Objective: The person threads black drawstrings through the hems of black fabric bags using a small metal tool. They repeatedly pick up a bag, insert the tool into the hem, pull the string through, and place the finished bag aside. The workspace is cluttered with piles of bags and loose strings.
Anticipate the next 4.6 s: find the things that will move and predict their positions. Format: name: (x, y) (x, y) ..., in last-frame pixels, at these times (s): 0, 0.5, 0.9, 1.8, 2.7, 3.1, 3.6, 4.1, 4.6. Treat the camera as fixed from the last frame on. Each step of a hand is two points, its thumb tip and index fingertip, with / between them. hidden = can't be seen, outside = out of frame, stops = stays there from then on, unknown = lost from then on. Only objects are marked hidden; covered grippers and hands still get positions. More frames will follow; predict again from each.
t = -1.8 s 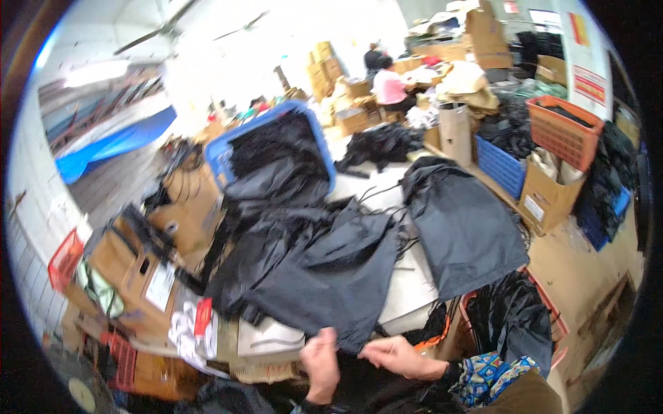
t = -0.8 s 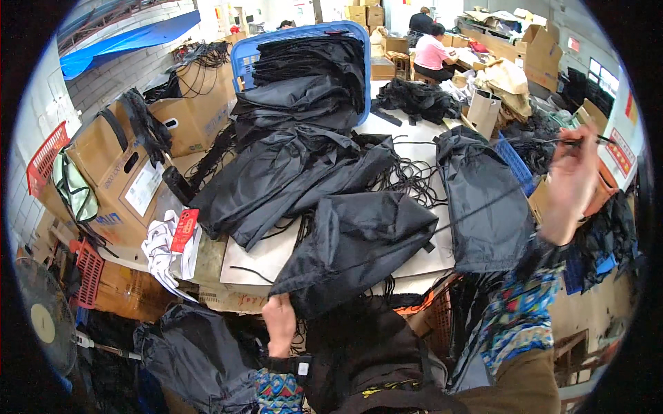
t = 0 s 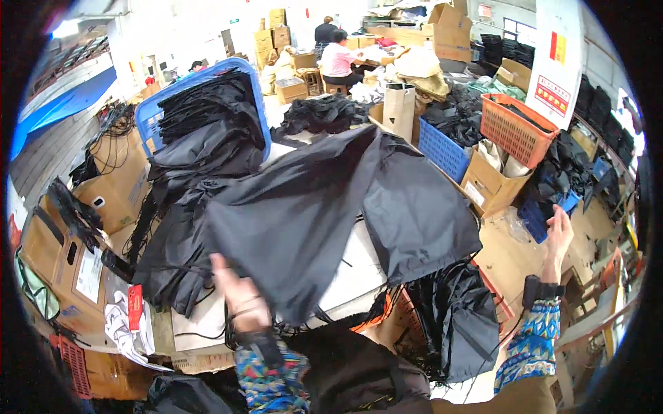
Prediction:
black fabric bag: (295, 219) (402, 214) (384, 200) (389, 197) stops
thin metal threading tool: (451, 200) (411, 220) (377, 199) (383, 210) (329, 285) (377, 273) (383, 281) (389, 289) (395, 298)
black drawstring: hidden hidden hidden hidden (317, 301) (335, 302) (362, 301) (315, 309) (275, 314)
bundle of black drawstrings: (316, 208) (316, 208) (316, 208) (275, 253) (264, 270) (264, 270) (264, 270) (268, 276) (250, 264)
left hand: (214, 255)/(228, 243) (357, 270)/(380, 255) (373, 280)/(360, 267) (315, 293)/(308, 285) (314, 317)/(307, 313) (297, 319)/(295, 315) (351, 316)/(352, 307) (250, 292)/(257, 279) (262, 293)/(260, 286)
right hand: (558, 211)/(555, 206) (426, 228)/(424, 227) (390, 201)/(389, 202) (399, 213)/(393, 212) (337, 291)/(338, 285) (385, 279)/(389, 275) (382, 304)/(368, 286) (449, 279)/(453, 285) (386, 315)/(380, 312)

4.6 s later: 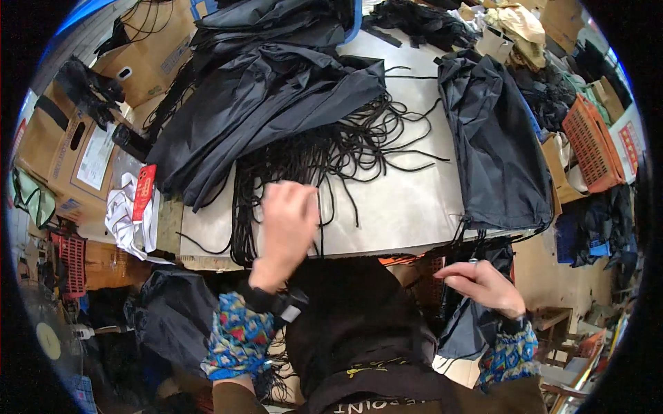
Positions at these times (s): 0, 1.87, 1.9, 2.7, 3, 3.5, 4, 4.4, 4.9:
black fabric bag: (259, 112) (259, 112) (259, 112) (259, 112) (259, 112) (259, 112) (260, 125) (312, 169) (315, 164)
thin metal threading tool: (466, 265) (322, 311) (322, 311) (319, 321) (312, 384) (319, 329) (356, 304) (314, 215) (319, 203)
black drawstring: (321, 233) (316, 259) (316, 258) (318, 261) (311, 276) (310, 241) (357, 240) (393, 237) (399, 216)
bundle of black drawstrings: (311, 160) (265, 203) stops
left hand: (312, 201)/(313, 192) (296, 323)/(298, 313) (297, 322)/(299, 313) (297, 320)/(305, 311) (266, 270)/(267, 268) (294, 229)/(284, 226) (234, 196)/(234, 195) (283, 286)/(281, 279) (266, 276)/(263, 273)
right hand: (449, 281)/(441, 273) (344, 326)/(333, 317) (346, 326)/(335, 316) (348, 326)/(334, 317) (340, 375)/(328, 374) (339, 335)/(330, 335) (374, 316)/(362, 312) (341, 232)/(328, 215) (346, 213)/(333, 202)

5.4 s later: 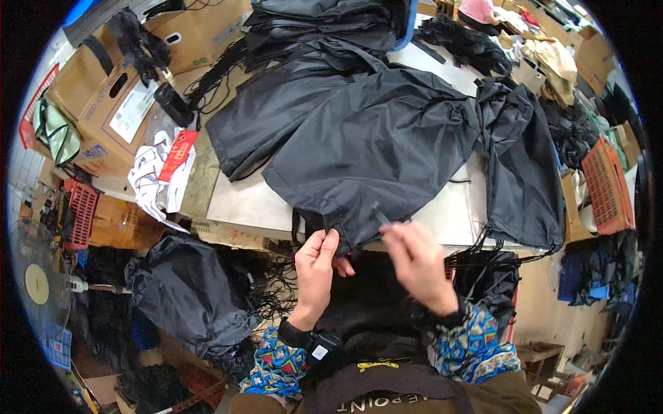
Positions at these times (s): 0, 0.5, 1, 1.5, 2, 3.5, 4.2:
black fabric bag: (373, 150) (382, 150) (382, 149) (380, 150) (377, 155) (338, 135) (376, 141)
thin metal threading tool: (381, 217) (400, 251) (388, 280) (375, 239) (391, 270) (358, 239) (401, 240)
black drawstring: (425, 227) (416, 243) (407, 246) (427, 237) (416, 241) (359, 221) (404, 229)
left hand: (334, 233)/(346, 240) (366, 247)/(375, 242) (374, 242)/(377, 254) (378, 261)/(372, 258) (359, 245)/(370, 247) (355, 250)/(357, 247) (379, 237)/(371, 242)
right hand: (388, 238)/(388, 224) (408, 269)/(406, 261) (396, 297)/(392, 293) (387, 258)/(388, 251) (402, 287)/(402, 279) (381, 258)/(375, 248) (400, 255)/(397, 252)

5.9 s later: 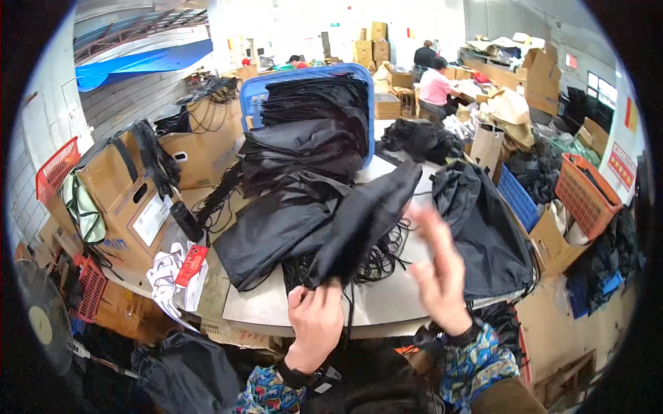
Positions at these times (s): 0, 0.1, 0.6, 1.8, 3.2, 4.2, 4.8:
black fabric bag: (365, 223) (397, 233) (372, 274) (386, 273) (386, 272) (385, 272) (372, 269)
thin metal threading tool: hidden (474, 231) hidden (385, 325) (392, 348) (385, 350) (406, 357)
black drawstring: (350, 310) (494, 216) (385, 366) (397, 340) (397, 343) (390, 347) (387, 345)
left hand: (347, 293)/(345, 292) (371, 305)/(374, 292) (308, 311)/(312, 301) (379, 342)/(371, 342) (380, 333)/(383, 335) (366, 330)/(364, 335) (345, 318)/(347, 324)
right hand: (404, 268)/(399, 250) (458, 235)/(447, 220) (534, 303)/(527, 302) (389, 347)/(392, 333) (399, 360)/(396, 365) (393, 364)/(389, 372) (423, 367)/(419, 370)

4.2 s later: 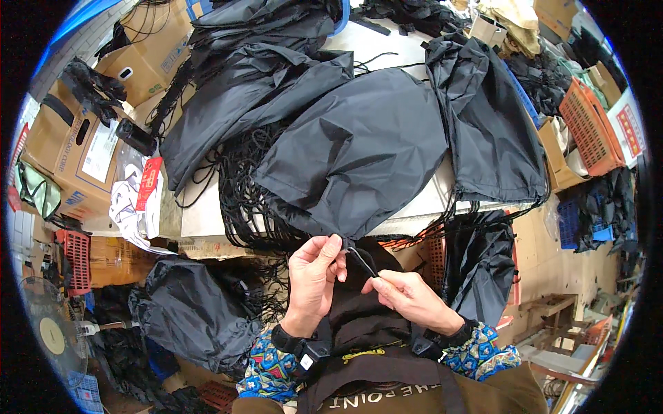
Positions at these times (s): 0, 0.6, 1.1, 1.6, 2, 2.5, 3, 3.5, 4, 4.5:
black fabric bag: (354, 155) (333, 153) (327, 162) (334, 154) (360, 152) (360, 155) (352, 168) (349, 154) (137, 130) (107, 191)
thin metal threading tool: (363, 263) (390, 271) (394, 273) (381, 255) (284, 126) (258, 91) hidden (609, 144) (495, 96) (414, 84)
black drawstring: (369, 259) (368, 254) (389, 257) hidden hidden hidden (449, 137) (473, 109) (96, 226) (132, 225)
bundle of black drawstrings: (245, 188) (245, 188) (245, 188) (245, 188) (245, 188) (245, 188) (245, 188) (245, 188) (245, 188) (314, 132)
left hand: (335, 239)/(333, 244) (306, 223)/(310, 231) (292, 213)/(303, 226) (342, 224)/(346, 243) (353, 230)/(358, 220) (359, 232)/(349, 242) (284, 222)/(285, 221) (305, 110)/(299, 122) (132, 186)/(149, 185) (64, 249)/(80, 225)
right hand: (373, 283)/(369, 292) (411, 287)/(406, 289) (416, 299)/(408, 296) (383, 265)/(381, 263) (371, 266)/(377, 267) (379, 236)/(378, 229) unknown

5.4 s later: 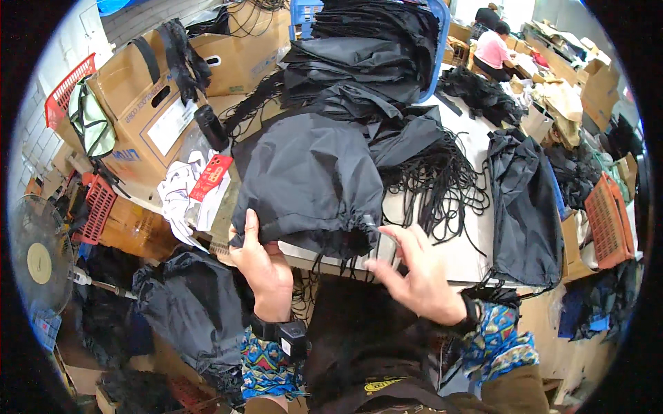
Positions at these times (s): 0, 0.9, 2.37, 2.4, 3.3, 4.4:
black fabric bag: (309, 184) (217, 241) (271, 177) stops
thin metal threading tool: (371, 228) (310, 212) (359, 265) (357, 263) (363, 163) hidden
black drawstring: (347, 254) hidden (244, 246) stops
left hand: (248, 212)/(244, 205) (152, 284)/(161, 272) (359, 201)/(351, 196) (362, 200)/(351, 197) (338, 244)/(336, 241) (348, 285)/(344, 287)
right hand: (373, 263)/(385, 229) (335, 213)/(332, 203) (379, 269)/(385, 267) (380, 270)/(384, 268) (367, 176)/(362, 185) (570, 212)/(549, 205)

